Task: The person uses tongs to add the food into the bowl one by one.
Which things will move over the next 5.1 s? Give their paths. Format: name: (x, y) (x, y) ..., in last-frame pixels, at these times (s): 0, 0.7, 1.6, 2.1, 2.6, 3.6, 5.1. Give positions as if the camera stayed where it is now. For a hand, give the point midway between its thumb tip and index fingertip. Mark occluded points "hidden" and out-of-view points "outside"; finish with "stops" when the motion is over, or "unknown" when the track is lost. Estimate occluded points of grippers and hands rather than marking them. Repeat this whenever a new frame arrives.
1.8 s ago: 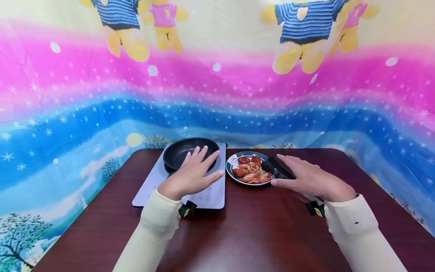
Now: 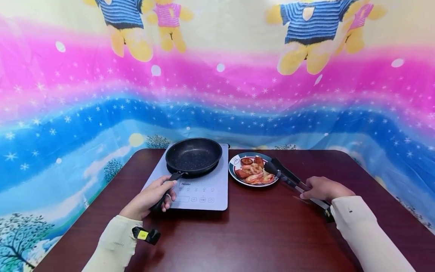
black kitchen tongs: (294, 181) (292, 177) (281, 172) (276, 175) (274, 175) (273, 171) (235, 155)
round browned food slice: (256, 168) (256, 168) hidden hidden hidden hidden (225, 144)
right hand: (307, 197) (309, 192) (296, 183) (291, 184) (287, 184) (287, 177) (252, 165)

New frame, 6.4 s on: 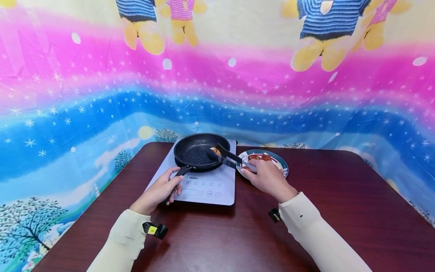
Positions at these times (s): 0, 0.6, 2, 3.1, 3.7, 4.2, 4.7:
black kitchen tongs: (232, 159) (235, 159) (289, 162) (288, 172) (296, 166) (302, 171) (292, 172)
right hand: (244, 172) (251, 171) (308, 171) (306, 175) (315, 171) (321, 175) (311, 175)

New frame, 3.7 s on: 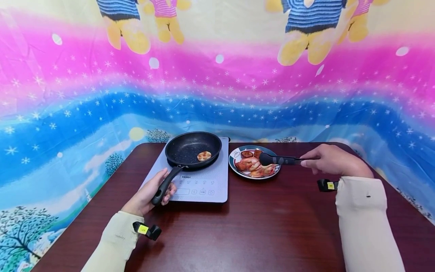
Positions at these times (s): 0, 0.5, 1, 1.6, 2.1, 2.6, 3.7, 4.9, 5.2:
black kitchen tongs: (285, 160) (291, 165) (282, 166) (280, 167) (279, 159) (266, 143) (219, 158) (217, 159) (224, 153)
pale orange chicken wing: (258, 172) (258, 172) (258, 172) (254, 171) (252, 160) (236, 139) (193, 154) (194, 161) (194, 161)
right hand: (304, 164) (310, 169) (300, 168) (298, 169) (297, 162) (283, 149) (234, 165) (231, 166) (237, 161)

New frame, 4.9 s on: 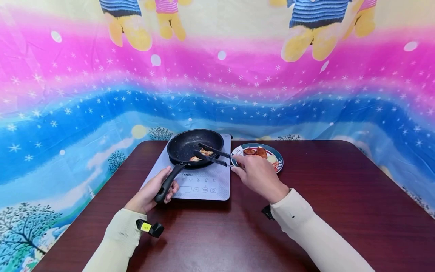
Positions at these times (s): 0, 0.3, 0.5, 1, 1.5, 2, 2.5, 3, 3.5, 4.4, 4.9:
black kitchen tongs: (219, 157) (226, 151) (232, 143) (260, 139) (265, 155) (265, 161) (263, 163) (262, 163) (260, 163) (259, 161) (258, 159)
right hand: (233, 164) (240, 159) (249, 152) (276, 144) (282, 157) (282, 164) (279, 165) (276, 165) (275, 165) (274, 164) (274, 161)

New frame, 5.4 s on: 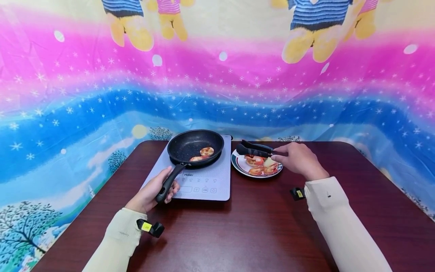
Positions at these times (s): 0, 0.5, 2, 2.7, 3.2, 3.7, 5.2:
black kitchen tongs: (260, 150) (253, 146) (197, 157) (199, 154) (221, 147) (254, 147) (270, 159)
reddish-brown chicken drumstick: (244, 148) (237, 141) (182, 156) (186, 159) (182, 156) stops
right hand: (275, 154) (269, 151) (207, 159) (210, 159) (234, 152) (270, 153) (287, 164)

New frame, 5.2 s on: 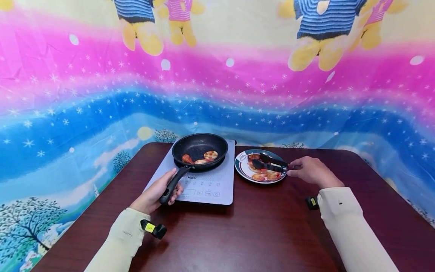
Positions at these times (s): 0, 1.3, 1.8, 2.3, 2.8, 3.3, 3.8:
black kitchen tongs: (273, 165) (273, 168) (275, 166) (275, 162) (268, 152) (244, 152) (220, 156)
red-orange shrimp piece: (255, 166) (256, 166) (258, 164) (255, 157) (249, 143) (225, 145) (203, 148)
right hand: (291, 170) (290, 181) (292, 179) (292, 176) (285, 169) (262, 170) (235, 172)

